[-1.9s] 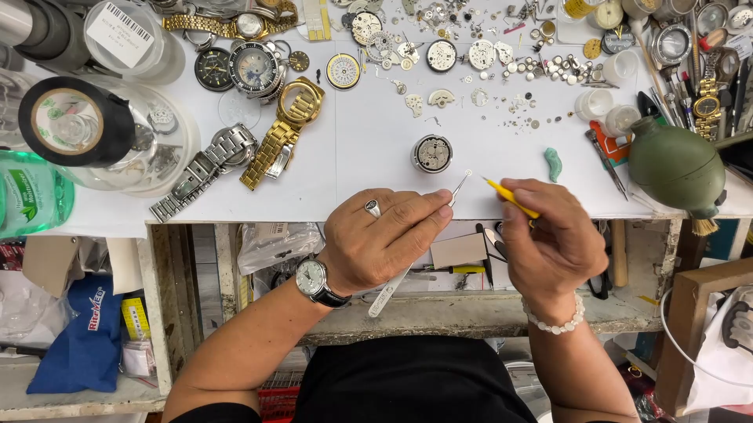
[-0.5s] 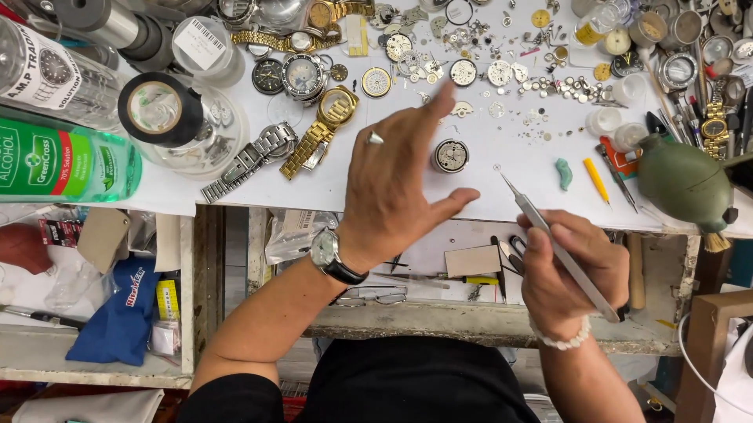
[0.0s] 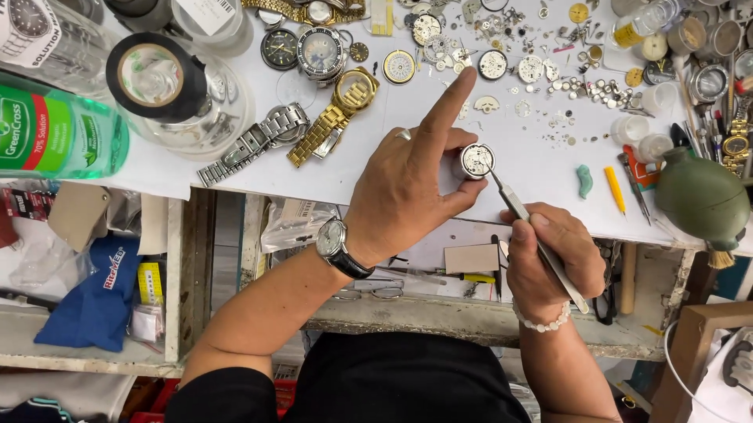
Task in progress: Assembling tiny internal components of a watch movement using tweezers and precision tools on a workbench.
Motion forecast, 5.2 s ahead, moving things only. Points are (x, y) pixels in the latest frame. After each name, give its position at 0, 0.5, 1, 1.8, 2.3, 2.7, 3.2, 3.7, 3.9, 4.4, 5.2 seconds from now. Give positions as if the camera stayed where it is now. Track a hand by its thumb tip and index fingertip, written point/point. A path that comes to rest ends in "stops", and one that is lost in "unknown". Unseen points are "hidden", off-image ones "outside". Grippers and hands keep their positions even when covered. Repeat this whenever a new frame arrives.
steel tweezers: (539, 242) (538, 240) (538, 239) (544, 238) (541, 238) (542, 238) (556, 237) (598, 235) (595, 215) (584, 183) (573, 184)
left hand: (482, 181)/(462, 85) (481, 183)/(466, 91) (480, 182)/(467, 93) (480, 182)/(467, 94) (479, 183)/(469, 95) (479, 182)/(468, 95) (481, 181)/(470, 93) (484, 179)/(478, 91) stops
right hand: (519, 226)/(537, 225) (520, 224)/(536, 225) (519, 224)/(536, 228) (529, 224)/(547, 217) (523, 222)/(538, 216) (523, 223)/(536, 217) (544, 224)/(561, 220) (578, 209)/(602, 195) (579, 200)/(602, 190) (571, 169)/(590, 159) (560, 171)/(574, 163)

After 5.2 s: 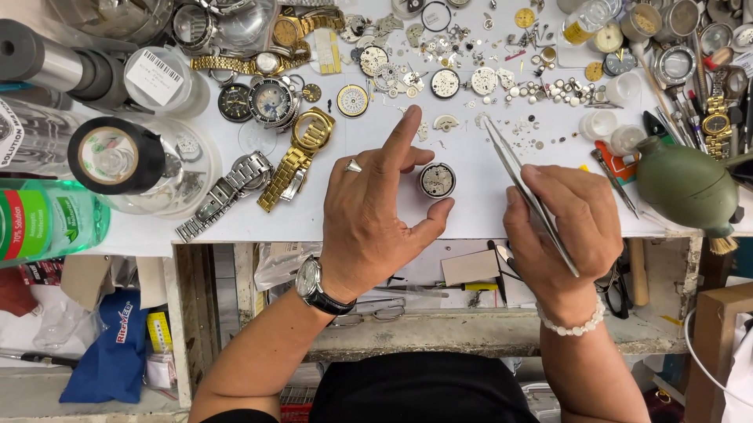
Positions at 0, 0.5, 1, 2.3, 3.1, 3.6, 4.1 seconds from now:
steel tweezers: (532, 197) (533, 221) (528, 221) (515, 252) (585, 251) (556, 263) (501, 262)
left hand: (443, 197)/(411, 122) (440, 197)/(409, 124) (445, 195)/(410, 122) (458, 193)/(415, 120) (450, 195)/(411, 121) stops
right hand: (518, 185)/(529, 177) (519, 207)/(534, 204) (519, 207)/(522, 208) (505, 256)/(513, 253) (583, 247)/(593, 244) (542, 261)/(560, 244) (490, 250)/(494, 259)

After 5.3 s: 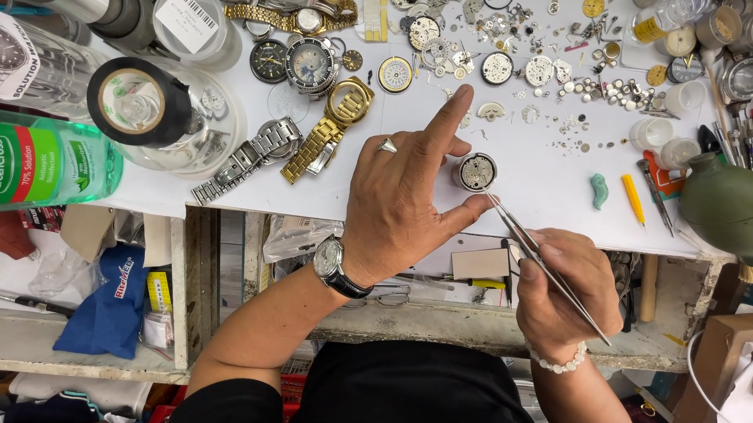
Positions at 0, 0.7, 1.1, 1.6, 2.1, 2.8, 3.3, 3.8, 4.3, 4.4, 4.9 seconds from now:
right hand: (530, 261)/(548, 250) (526, 249)/(543, 238) stops

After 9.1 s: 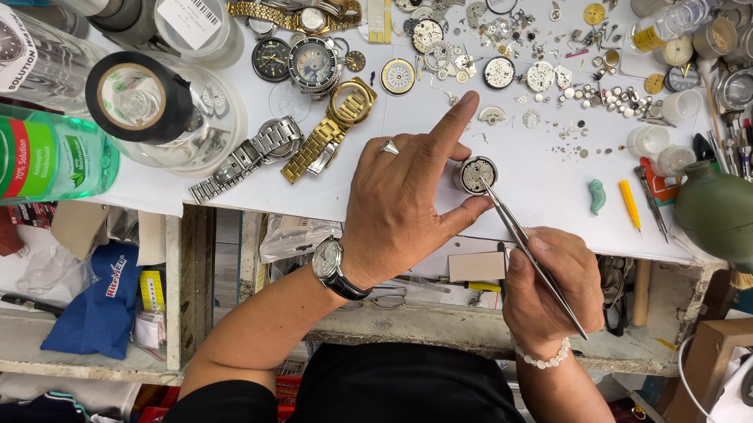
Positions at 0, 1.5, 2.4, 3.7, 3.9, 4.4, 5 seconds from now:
steel tweezers: (534, 260) (616, 252) (514, 225) (588, 289) (571, 311) (518, 340) (468, 285)
watch movement in round holder: (478, 175) (468, 169) (454, 176) (470, 161) stops
small metal bridge plate: hidden hidden (473, 124) (509, 191) stops
left hand: (485, 197)/(466, 108) (476, 188)/(473, 104) (466, 196)/(456, 103) (506, 211)/(496, 159) (520, 265)/(532, 259) (515, 292)/(529, 297) (509, 252)/(516, 250)
right hand: (522, 250)/(538, 246) (601, 241)/(621, 232) (510, 222)/(504, 212) (578, 286)/(601, 280) (554, 301)/(577, 298) (521, 304)/(517, 317) (658, 225)/(671, 209)

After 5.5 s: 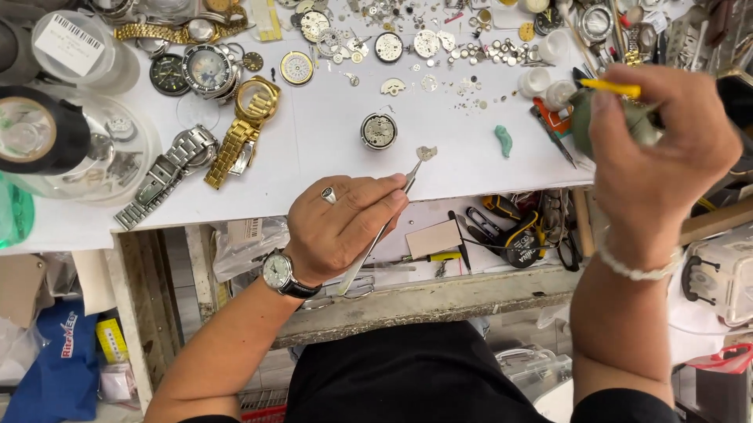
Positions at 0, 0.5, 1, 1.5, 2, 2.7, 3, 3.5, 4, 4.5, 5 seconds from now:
yellow oiler pen: (612, 87) (568, 72) (566, 71) (469, 172) (458, 164) (456, 165) (473, 160) (572, 83) (566, 82) (472, 164) (461, 164)
right hand: (618, 82)/(614, 76) (565, 78)/(567, 67) (563, 74)/(564, 63) (462, 172)/(467, 166) (445, 165)/(452, 157) (447, 166)/(451, 156) (466, 160)/(468, 153) (566, 86)/(570, 75) (564, 86)/(566, 77) (468, 162)/(470, 157) (457, 160)/(457, 157)

